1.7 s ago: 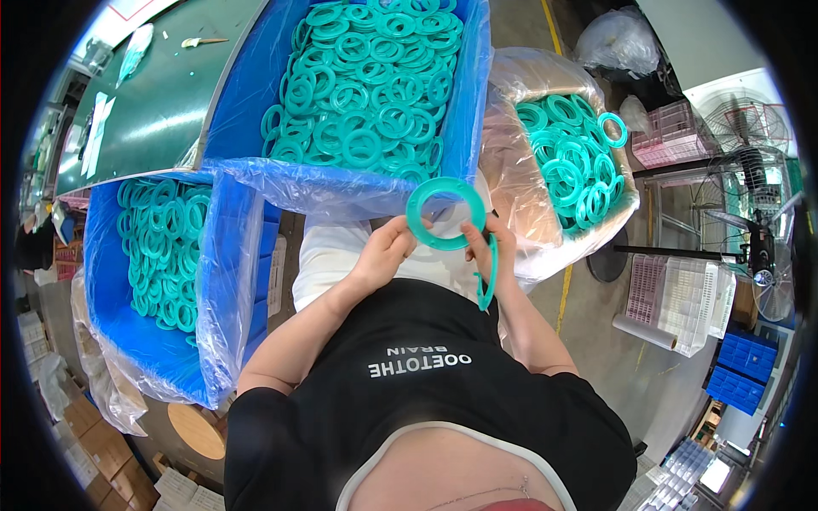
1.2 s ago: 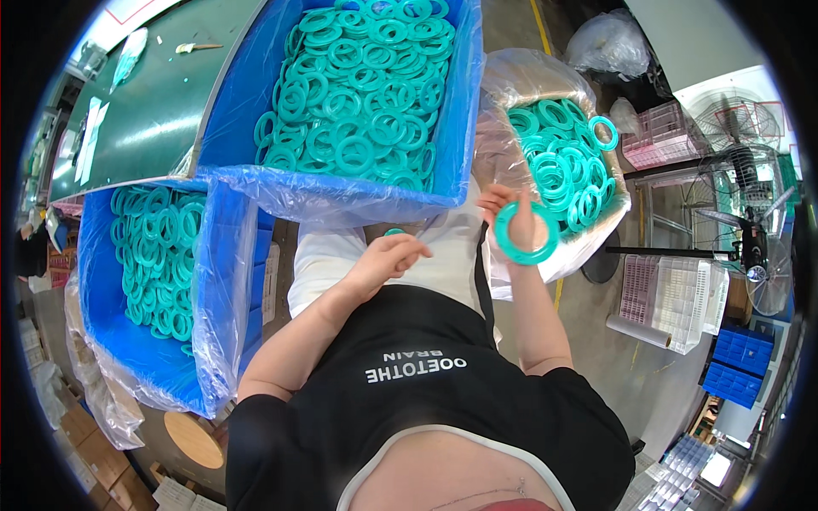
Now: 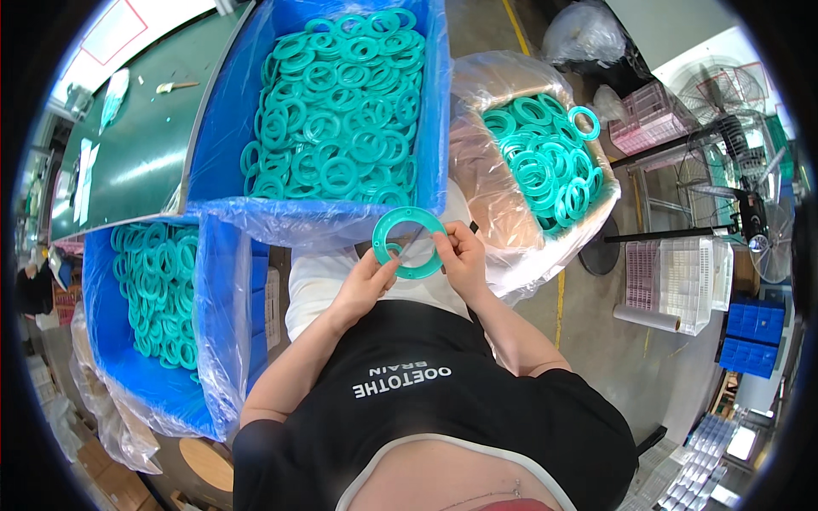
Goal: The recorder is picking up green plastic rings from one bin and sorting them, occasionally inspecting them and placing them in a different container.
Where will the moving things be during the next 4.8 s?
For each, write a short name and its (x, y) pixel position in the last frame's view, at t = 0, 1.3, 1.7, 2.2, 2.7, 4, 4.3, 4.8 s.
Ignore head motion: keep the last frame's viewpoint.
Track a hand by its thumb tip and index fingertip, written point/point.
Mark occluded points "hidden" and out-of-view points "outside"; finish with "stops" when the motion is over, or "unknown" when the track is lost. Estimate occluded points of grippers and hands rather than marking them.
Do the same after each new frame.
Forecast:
large blue bin of green rings: (332, 118) (332, 118) (332, 118) (339, 128) (335, 134) (329, 163) stops
left hand: (396, 261)/(399, 262) (390, 245)/(398, 257) (182, 294)/(186, 303) (237, 215)/(243, 233) (305, 156)/(296, 161) (300, 168)/(295, 176) stops
right hand: (437, 236)/(436, 240) (568, 148)/(577, 145) (512, 167)/(510, 156) (408, 217)/(406, 200) (426, 176)/(423, 161) (311, 321)/(307, 315) (321, 327)/(318, 322) (345, 339)/(343, 335)

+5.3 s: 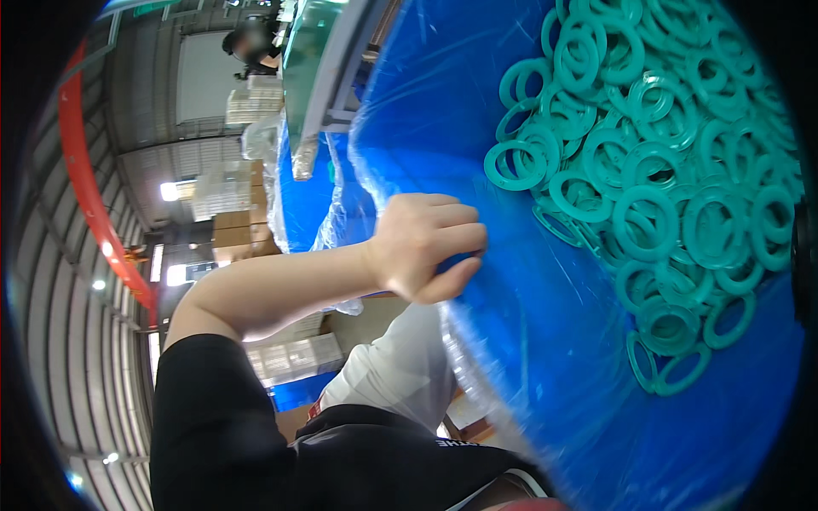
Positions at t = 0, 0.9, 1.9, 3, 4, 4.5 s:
large blue bin of green rings: (601, 224) (642, 132) stops
green plastic ring: hidden (589, 395) (475, 414) hidden hidden hidden
stack of green plastic rings: hidden hidden hidden hidden (663, 208) (639, 189)
left hand: (472, 264)/(463, 254) (411, 398)/(424, 396) (383, 428)/(390, 418) (425, 317)/(436, 316) (414, 331)/(422, 331) (413, 334)/(420, 334)
right hand: (498, 365)/(505, 359) (535, 429)/(550, 422) (387, 465)/(399, 456) (676, 492)/(716, 447) (673, 189)/(672, 170) (649, 170)/(647, 149)

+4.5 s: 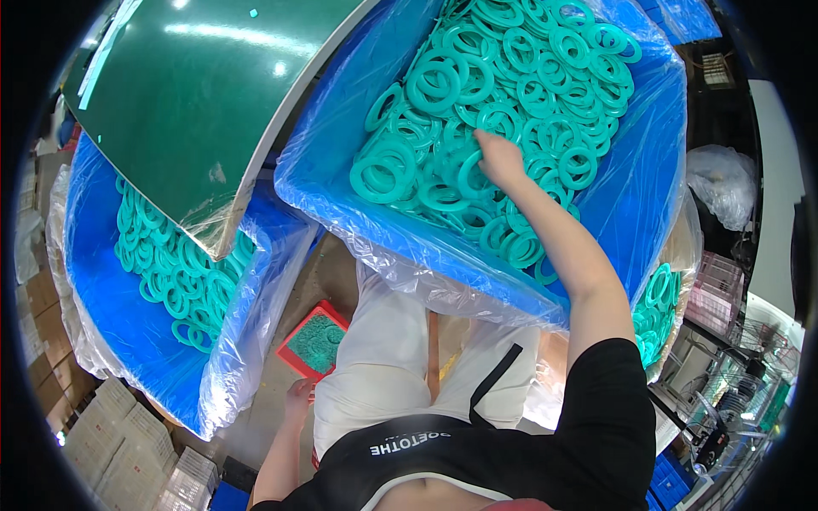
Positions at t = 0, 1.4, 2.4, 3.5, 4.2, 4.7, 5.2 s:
stack of green plastic rings: (478, 172) (436, 194) (543, 442) (492, 451) (594, 400) (508, 444) (516, 424)
green plastic ring: hidden hidden (462, 440) (461, 462) hidden hidden hidden
left hand: (309, 383)/(313, 380) (309, 373)/(314, 371) (430, 444)/(442, 438) (452, 462)/(454, 456) (455, 423)/(465, 426) (465, 434)/(465, 421) (445, 429)/(449, 425)
right hand: (485, 157)/(481, 143) (444, 214)/(444, 187) (542, 446)/(545, 440) (483, 469)/(484, 448) (607, 406)/(604, 396) (528, 446)/(522, 436) (517, 431)/(513, 421)

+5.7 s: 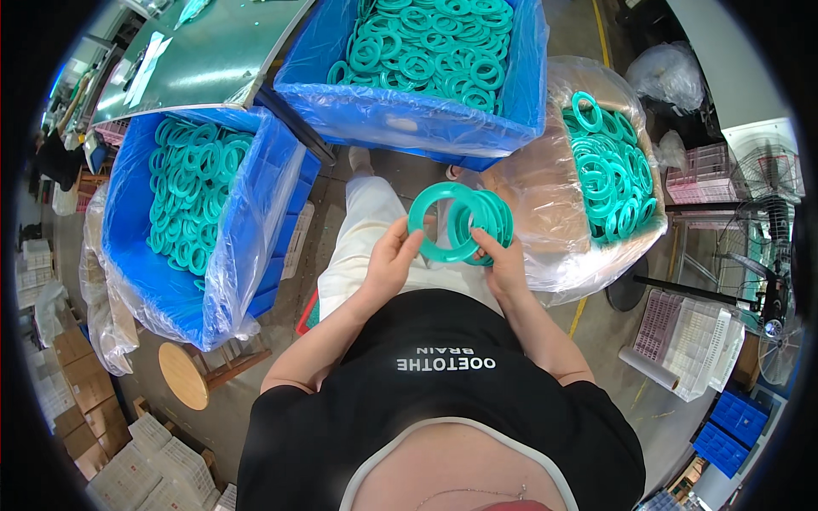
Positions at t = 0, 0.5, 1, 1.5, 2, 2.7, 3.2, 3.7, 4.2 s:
stack of green plastic rings: (483, 226) (484, 234) (473, 247) (478, 245) (562, 194) (465, 232) (450, 244) (468, 237) (484, 227)
green plastic ring: (447, 222) (447, 249) (443, 256) (448, 254) hidden hidden hidden hidden hidden
green plastic ring: hidden hidden hidden hidden hidden (449, 245) (414, 242) (440, 210) (449, 222)
left hand: (421, 235)/(427, 216) (428, 223)/(435, 236) (424, 235)/(415, 232) (426, 236)/(419, 230) (422, 230)/(430, 234) (428, 238)/(418, 229) (429, 222)/(440, 212) (414, 231)/(431, 233) (434, 244)/(441, 242)
right hand: (476, 233)/(479, 227) (477, 251)/(478, 244) (469, 254)/(470, 255) (476, 251)/(476, 250) (585, 189)/(573, 189) (471, 226)/(462, 231) (447, 245)/(448, 249) (465, 235)/(462, 235) (468, 239)/(471, 238)

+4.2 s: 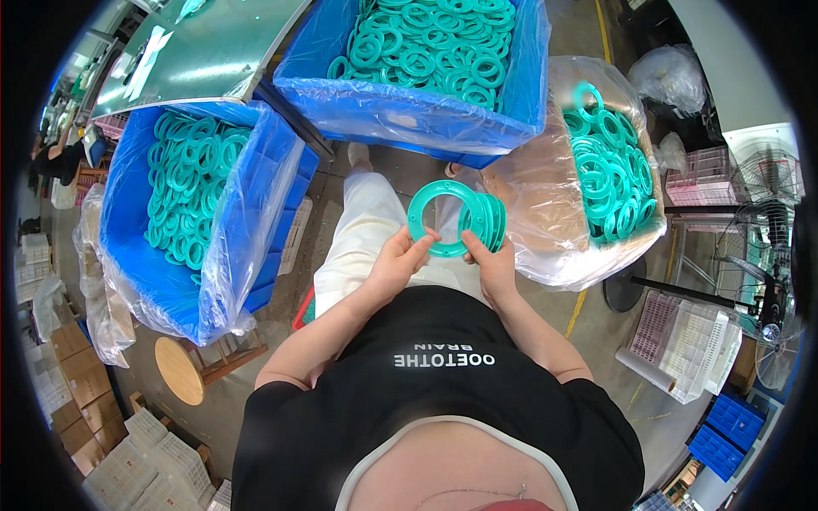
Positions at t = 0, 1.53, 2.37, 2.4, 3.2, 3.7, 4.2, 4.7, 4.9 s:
stack of green plastic rings: (481, 224) (474, 218) (488, 215) (489, 214) (577, 184) (596, 162) (585, 163) (485, 219) (467, 238)
green plastic ring: hidden (450, 227) (449, 206) (449, 205) hidden hidden hidden hidden hidden
green plastic ring: hidden hidden hidden hidden hidden hidden hidden (449, 208) (455, 230)
left hand: (430, 240)/(437, 238) (420, 229)/(418, 232) (437, 233)/(443, 228) (436, 233)/(443, 229) (430, 253)/(443, 258) (429, 255)/(441, 258) (434, 243)/(448, 241) (427, 232)/(429, 227) (413, 234)/(426, 223)
right hand: (465, 236)/(467, 235) (477, 223)/(466, 224) (464, 229)/(468, 227) (464, 230)/(467, 228) (595, 172)/(587, 173) (585, 180)/(591, 178) (574, 172)/(577, 176) (499, 204)/(482, 212) (495, 212)/(478, 221)

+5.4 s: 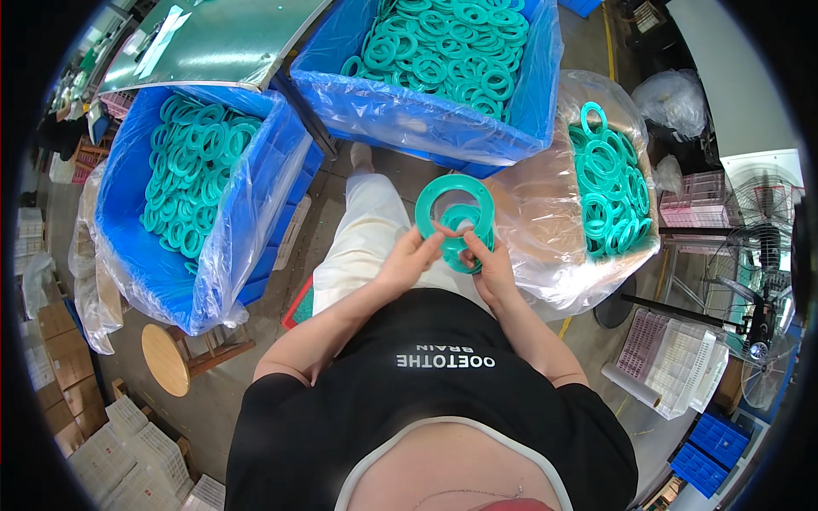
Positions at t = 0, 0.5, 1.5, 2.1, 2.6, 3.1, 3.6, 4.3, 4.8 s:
stack of green plastic rings: (465, 239) (479, 234) (574, 223) (480, 229) (478, 234) (519, 232) (519, 224) (466, 247) hidden
green plastic ring: hidden hidden hidden (467, 237) (463, 238) (499, 229) hidden hidden hidden
left hand: (443, 238)/(451, 232) (438, 235)/(447, 230) (441, 251)/(449, 264) (438, 233)/(444, 239) (439, 240)/(437, 238) (438, 243)/(449, 230) (437, 230)/(447, 246) (446, 238)/(441, 237) (406, 204)/(408, 223)
right hand: (467, 236)/(465, 234) (471, 233)/(469, 232) (586, 216)/(577, 215) (500, 218)/(479, 232) (485, 230)/(478, 246) (524, 229)/(515, 236) (562, 217)/(537, 219) (499, 214)/(489, 246) (598, 180)/(585, 189)

